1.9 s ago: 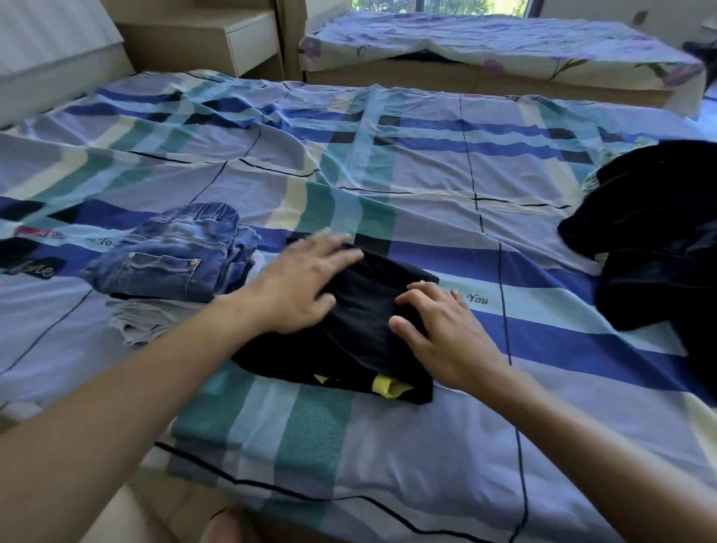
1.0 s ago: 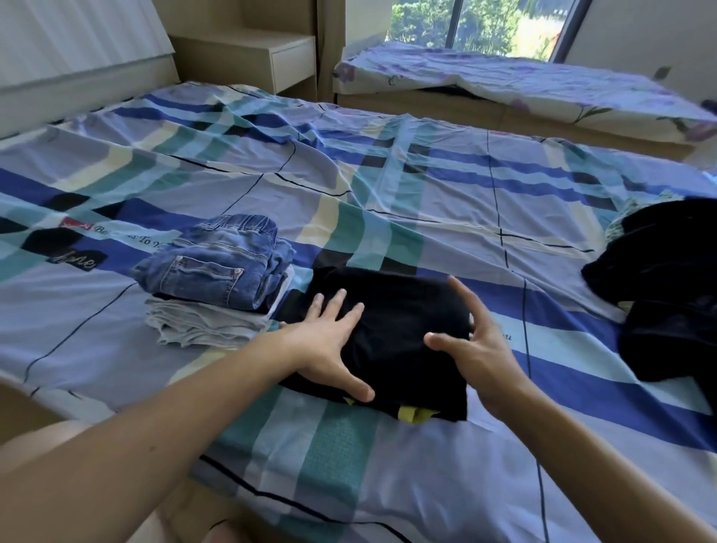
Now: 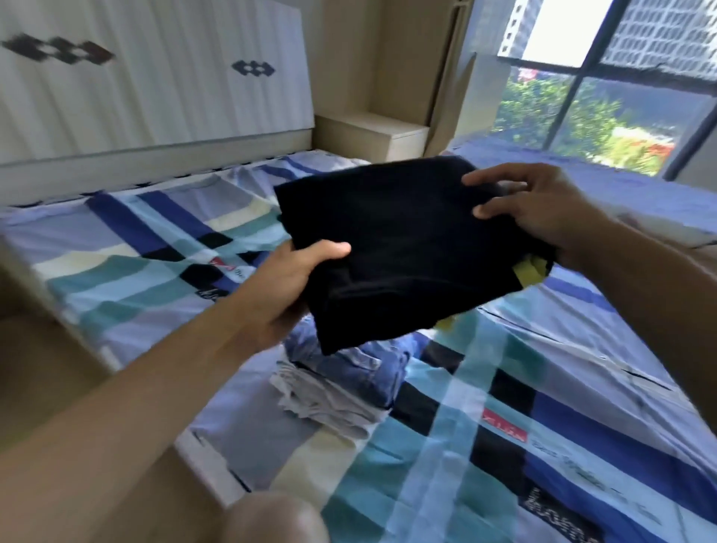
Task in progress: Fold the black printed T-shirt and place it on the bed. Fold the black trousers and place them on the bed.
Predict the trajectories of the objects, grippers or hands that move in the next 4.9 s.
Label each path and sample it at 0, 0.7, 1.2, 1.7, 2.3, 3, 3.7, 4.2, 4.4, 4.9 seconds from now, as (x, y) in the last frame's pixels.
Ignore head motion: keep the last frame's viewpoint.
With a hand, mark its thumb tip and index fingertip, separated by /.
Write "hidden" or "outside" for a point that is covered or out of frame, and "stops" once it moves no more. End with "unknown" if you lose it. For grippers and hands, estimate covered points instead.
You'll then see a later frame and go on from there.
black T-shirt with yellow print: (409, 249) (222, 317) (231, 323) (284, 333) hidden hidden hidden hidden hidden hidden
left hand: (348, 251)/(357, 238) (194, 316)/(145, 308) (256, 284)/(238, 267) (527, 315)/(515, 300) outside outside (689, 456)/(670, 467) outside outside outside
right hand: (472, 217)/(461, 184) (245, 311)/(270, 292) (259, 290)/(268, 256) (554, 289)/(559, 261) outside outside outside outside outside outside

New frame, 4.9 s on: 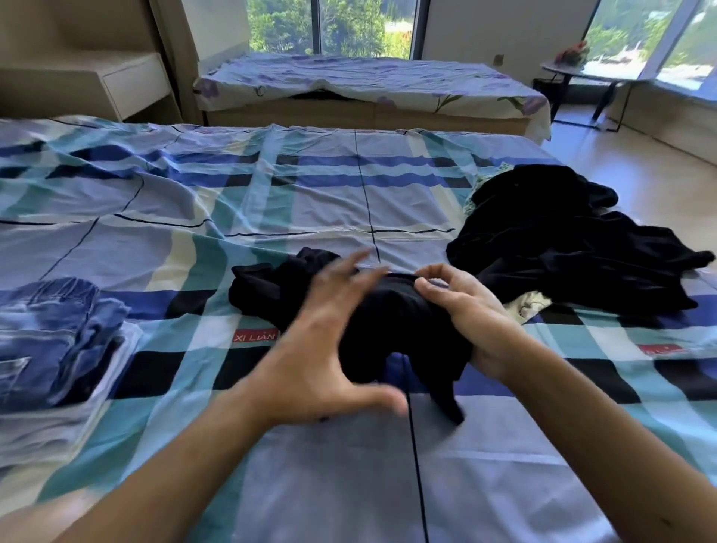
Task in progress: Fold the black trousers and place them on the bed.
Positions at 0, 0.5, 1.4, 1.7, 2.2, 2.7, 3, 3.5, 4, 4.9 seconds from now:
black trousers: (381, 325) (372, 346) (415, 373) (393, 367) (389, 357) (331, 352) (357, 342) (353, 152) outside hidden
left hand: (414, 401)/(393, 268) (366, 307)/(357, 323) (325, 366)/(330, 309) (290, 276)/(305, 314) (311, 327)/(296, 340) (380, 312)/(364, 300) (345, 323)/(364, 296) (370, 72)/(342, 47) unknown
right hand: (413, 280)/(409, 279) (405, 342)/(395, 282) (521, 320)/(480, 272) (504, 326)/(474, 288) (499, 253)/(483, 268) (340, 389)/(332, 348) (403, 307)/(410, 264) (364, 50)/(362, 15) unknown

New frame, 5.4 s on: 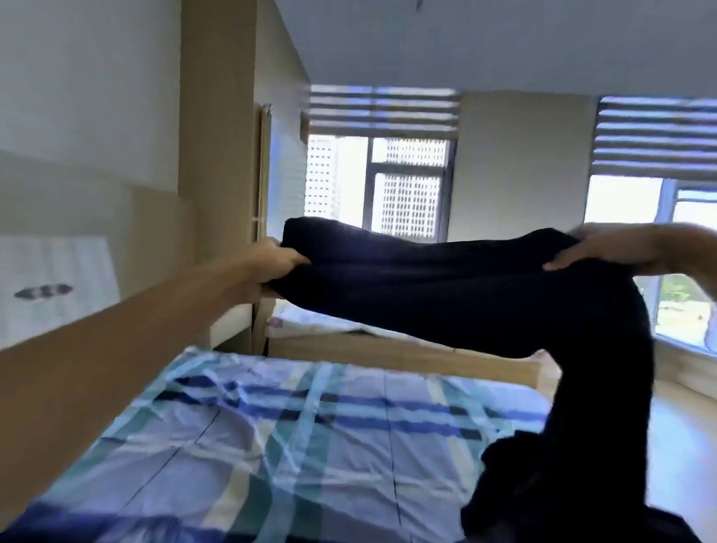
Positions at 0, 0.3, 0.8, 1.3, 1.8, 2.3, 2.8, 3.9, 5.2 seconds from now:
black trousers: (527, 302) outside outside outside outside outside outside outside outside
left hand: (308, 266)/(302, 265) (223, 479)/(221, 477) (141, 535)/(123, 529) outside/(220, 492) outside outside outside outside outside
right hand: (558, 281)/(543, 278) (418, 495)/(422, 484) outside outside outside (428, 525)/(448, 471) outside outside outside

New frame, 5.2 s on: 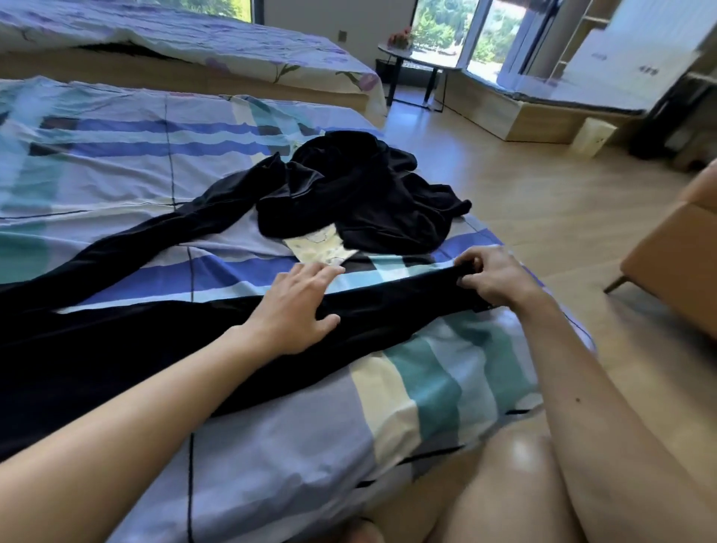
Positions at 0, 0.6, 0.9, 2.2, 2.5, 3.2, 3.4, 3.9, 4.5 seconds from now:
black trousers: (168, 341) (209, 325) (257, 348) (222, 339) (211, 345) (183, 362) (177, 362) (177, 362) (95, 382)
left hand: (339, 314)/(342, 268) (341, 285)/(336, 294) (340, 245)/(333, 258) (366, 333)/(371, 323) (372, 371)/(362, 305) (375, 371)/(344, 296) (373, 367)/(341, 296) (265, 284)/(253, 265) (53, 219)/(64, 209)
right hand: (466, 285)/(455, 266) (464, 282)/(473, 289) (518, 244)/(513, 250) (473, 283)/(484, 285) (506, 249)/(528, 244) (434, 247)/(468, 226) (367, 292)/(385, 264) (347, 279)/(372, 242) (268, 299)/(285, 236)

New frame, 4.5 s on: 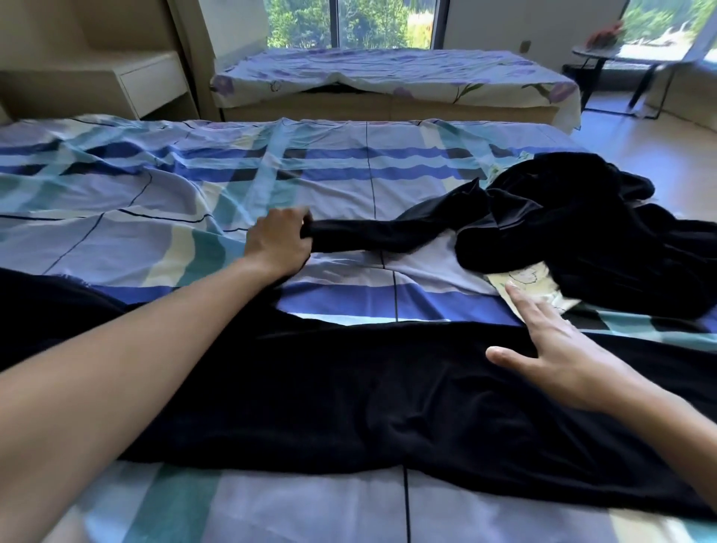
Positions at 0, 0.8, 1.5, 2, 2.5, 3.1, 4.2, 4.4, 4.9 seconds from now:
black trousers: (314, 386) (372, 394) (361, 365) (359, 399) (392, 397) (412, 394) (451, 386) (459, 380) (477, 386)
left hand: (304, 238)/(311, 230) (402, 337)/(391, 314) (406, 452)/(444, 431) (327, 424)/(344, 380) (323, 350)/(317, 322) (303, 307)/(279, 308) (676, 465)/(661, 421) (643, 442)/(657, 441) outside
right hand: (485, 348)/(507, 277) (415, 310)/(437, 285) (464, 258)/(451, 260) outside outside outside outside outside outside

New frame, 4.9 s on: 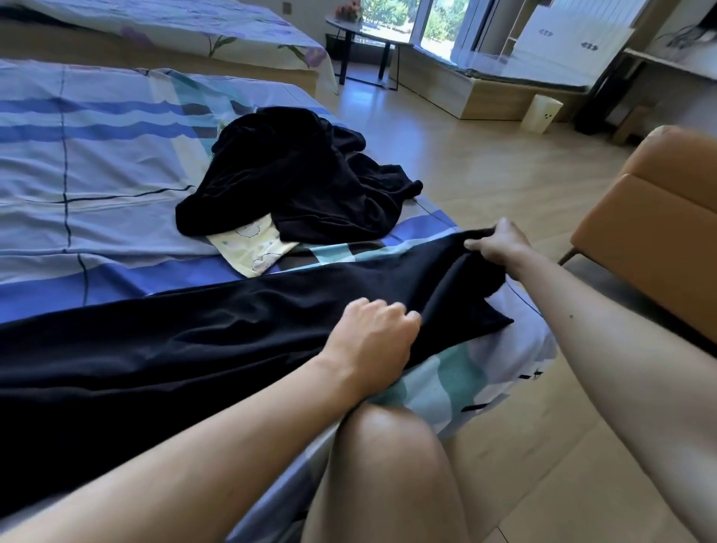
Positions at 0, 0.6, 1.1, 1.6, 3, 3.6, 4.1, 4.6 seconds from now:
black trousers: (196, 353) (201, 351) (203, 359) (192, 359) (11, 414) outside (6, 414) (130, 374)
left hand: (400, 341)/(400, 336) (367, 350)/(362, 343) (371, 355)/(375, 342) (355, 361)/(342, 302) (124, 311)/(118, 289) (121, 346)/(130, 296) (220, 394)/(206, 313) (297, 346)/(258, 293)
right hand: (465, 240)/(489, 236) (460, 285)/(480, 296) (473, 244)/(477, 247) (475, 282)/(486, 281) (308, 312)/(331, 270) (295, 329)/(283, 293) (300, 336)/(278, 297) (407, 281)/(380, 248)

